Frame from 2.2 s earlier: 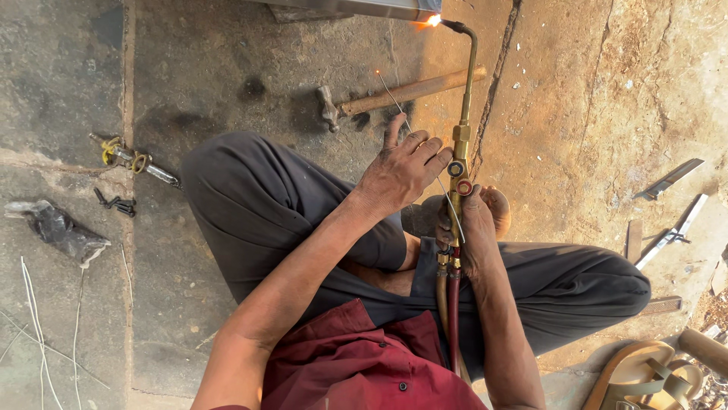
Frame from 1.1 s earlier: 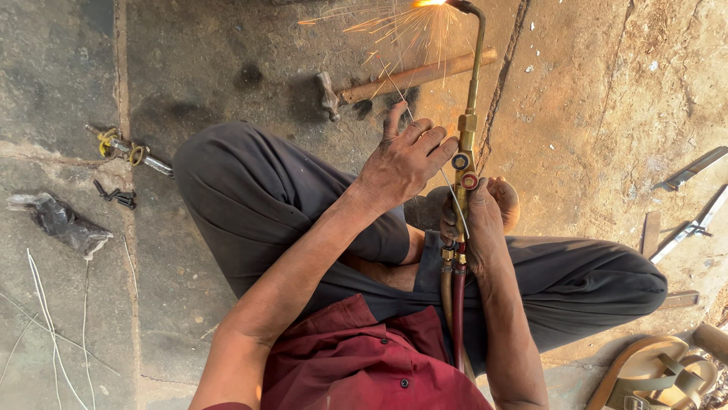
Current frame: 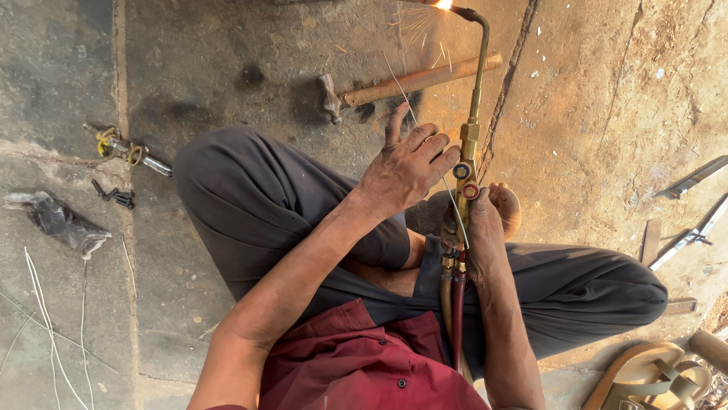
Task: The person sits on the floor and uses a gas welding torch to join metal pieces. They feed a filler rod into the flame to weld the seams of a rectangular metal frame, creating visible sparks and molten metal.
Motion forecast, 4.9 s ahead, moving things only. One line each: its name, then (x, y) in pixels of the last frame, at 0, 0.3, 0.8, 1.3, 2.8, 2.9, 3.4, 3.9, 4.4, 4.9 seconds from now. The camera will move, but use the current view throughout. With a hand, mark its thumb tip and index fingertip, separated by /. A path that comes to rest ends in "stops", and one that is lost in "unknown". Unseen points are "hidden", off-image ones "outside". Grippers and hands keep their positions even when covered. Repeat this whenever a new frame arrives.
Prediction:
brass gas welding torch: (469, 134) (467, 134) (466, 135) (458, 139) (376, 196) (373, 196) (377, 181) (375, 184) (425, 153) (483, 159)
thin metal filler rod: (429, 149) (427, 150) (427, 152) (418, 155) (378, 163) (375, 164) (371, 163) (366, 168) (357, 161) (298, 119)
left hand: (439, 158)/(454, 151) (436, 158)/(453, 151) (435, 161)/(450, 152) (427, 163)/(444, 153) (404, 204)/(407, 199) (402, 203)/(404, 200) (397, 203)/(402, 196) (391, 203)/(394, 202) (357, 155)/(381, 141) (309, 120)/(318, 107)
right hand: (485, 193)/(453, 208) (484, 190)/(450, 208) (482, 189)/(452, 206) (473, 189)/(442, 205) (406, 244)/(383, 239) (402, 243)/(379, 237) (406, 221)/(375, 224) (401, 230)/(377, 240) (436, 190)/(406, 208) (492, 217)/(454, 216)

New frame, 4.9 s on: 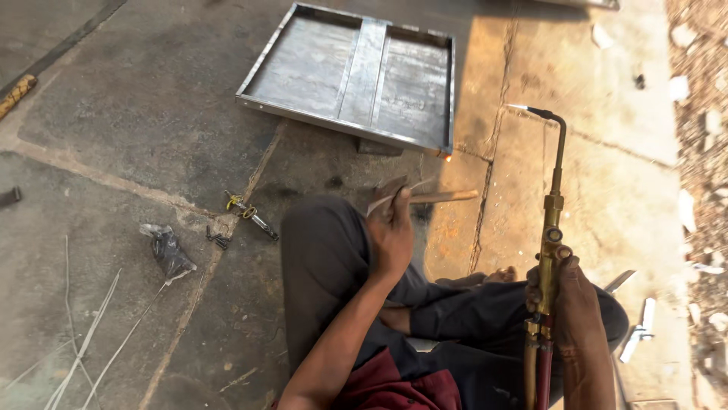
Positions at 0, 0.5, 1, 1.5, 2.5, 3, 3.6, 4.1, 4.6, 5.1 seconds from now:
brass gas welding torch: (553, 205) (546, 67) (480, 90) (569, 141) (556, 163) (558, 162) (559, 161) (559, 161) (563, 163) (566, 165)
thin metal filler rod: (398, 194) (322, 212) (305, 219) (281, 59) (299, 66) stops
left hand: (406, 193)/(411, 185) (316, 205)/(311, 196) (292, 225)/(298, 214) (289, 61)/(288, 53) (319, 64)/(318, 60) stops
right hand: (574, 253)/(540, 260) (627, 128)/(566, 141) (537, 108)/(512, 137) (636, 152)/(607, 193) (615, 165)/(599, 203) (616, 164)/(596, 201) (616, 160)/(599, 196) (610, 160)/(600, 199) (622, 167)/(610, 207) (627, 167)/(613, 207)

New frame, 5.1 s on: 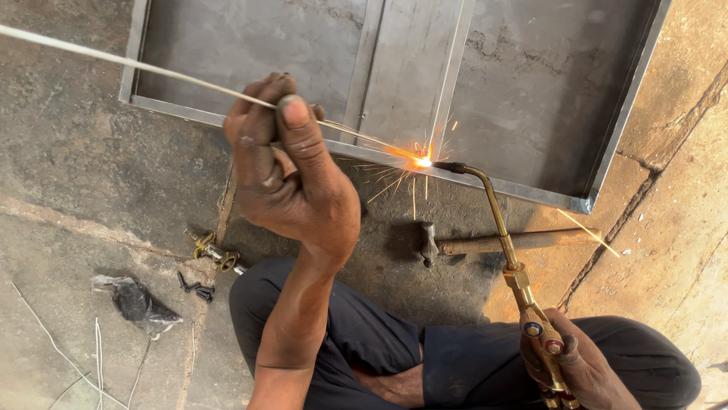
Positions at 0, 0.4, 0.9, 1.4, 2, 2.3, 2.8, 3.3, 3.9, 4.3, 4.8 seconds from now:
brass gas welding torch: (516, 278) (516, 280) (516, 280) (515, 281) (512, 282) (511, 283) (511, 283) (508, 282) (509, 283) (514, 289) (477, 288)
thin metal filler rod: (245, 97) (250, 96) (240, 93) (240, 89) (235, 88) (239, 91) (240, 91) (237, 92) (238, 87) (240, 83) (268, 134)
left hand: (295, 114)/(291, 89) (309, 113)/(307, 92) (306, 114)/(303, 92) (308, 112)/(305, 91) (308, 112)/(303, 91) (311, 114)/(305, 94) (311, 113)/(309, 95) (312, 114)/(307, 93) (316, 113)/(310, 93) (320, 106)/(311, 86) (341, 128)/(336, 118)
right hand: (567, 338)/(529, 340) (565, 337)/(526, 338) (569, 336)/(527, 336) (567, 339)/(524, 335) (560, 337)/(519, 335) (559, 337)/(516, 335) (563, 339)/(519, 330) (559, 338)/(517, 332) (561, 340)/(519, 330) (541, 341)/(501, 337) (534, 338)/(479, 328)

